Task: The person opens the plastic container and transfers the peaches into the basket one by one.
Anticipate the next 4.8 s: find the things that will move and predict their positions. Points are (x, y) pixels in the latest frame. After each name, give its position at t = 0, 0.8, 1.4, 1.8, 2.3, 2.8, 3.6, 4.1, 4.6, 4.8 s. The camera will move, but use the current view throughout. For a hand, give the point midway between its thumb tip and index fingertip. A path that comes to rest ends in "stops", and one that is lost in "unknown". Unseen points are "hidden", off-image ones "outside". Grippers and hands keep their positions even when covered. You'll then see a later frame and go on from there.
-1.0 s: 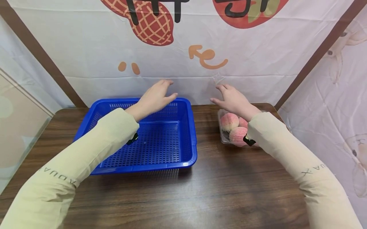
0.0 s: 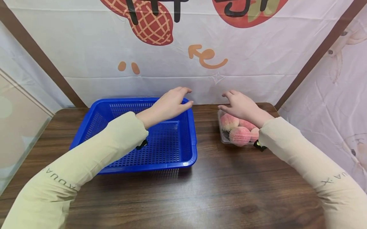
left hand: (185, 97) (200, 98) (209, 99) (216, 100) (222, 105) (225, 111) (230, 123) (231, 131) (233, 140) (231, 142)
right hand: (214, 102) (217, 105) (218, 108) (220, 110) (222, 114) (227, 113) (231, 115) (234, 114) stops

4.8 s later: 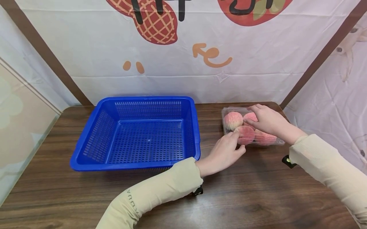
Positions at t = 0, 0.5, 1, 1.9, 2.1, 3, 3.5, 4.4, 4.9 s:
left hand: (235, 141) (231, 139) (230, 138) (219, 134) (217, 134) (218, 135) (219, 136) stops
right hand: (239, 115) (239, 117) (240, 117) (240, 117) (241, 117) (244, 119) (250, 120) (260, 120) (266, 120)

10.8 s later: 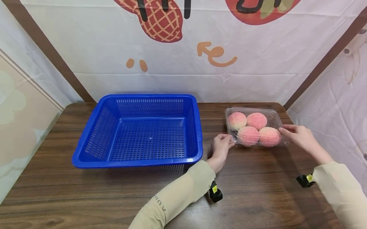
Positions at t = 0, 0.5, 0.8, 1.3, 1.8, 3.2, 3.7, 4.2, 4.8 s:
right hand: (273, 127) (278, 128) (279, 130) (279, 133) (278, 135) (278, 140) stops

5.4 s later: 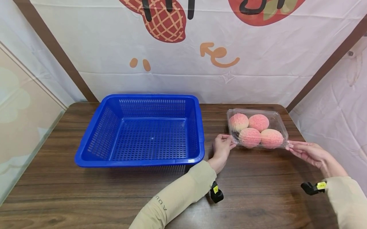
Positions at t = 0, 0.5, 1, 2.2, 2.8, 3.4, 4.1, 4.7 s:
left hand: (225, 137) (225, 137) (225, 137) (225, 138) (225, 139) (225, 137) (228, 141) (230, 143)

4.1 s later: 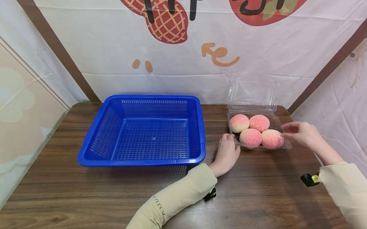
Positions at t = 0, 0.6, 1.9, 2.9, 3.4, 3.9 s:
left hand: (229, 141) (231, 144) (237, 155) (230, 150) (223, 147) (213, 140)
right hand: (273, 131) (267, 129) (257, 130) (251, 130) (248, 131) (245, 133)

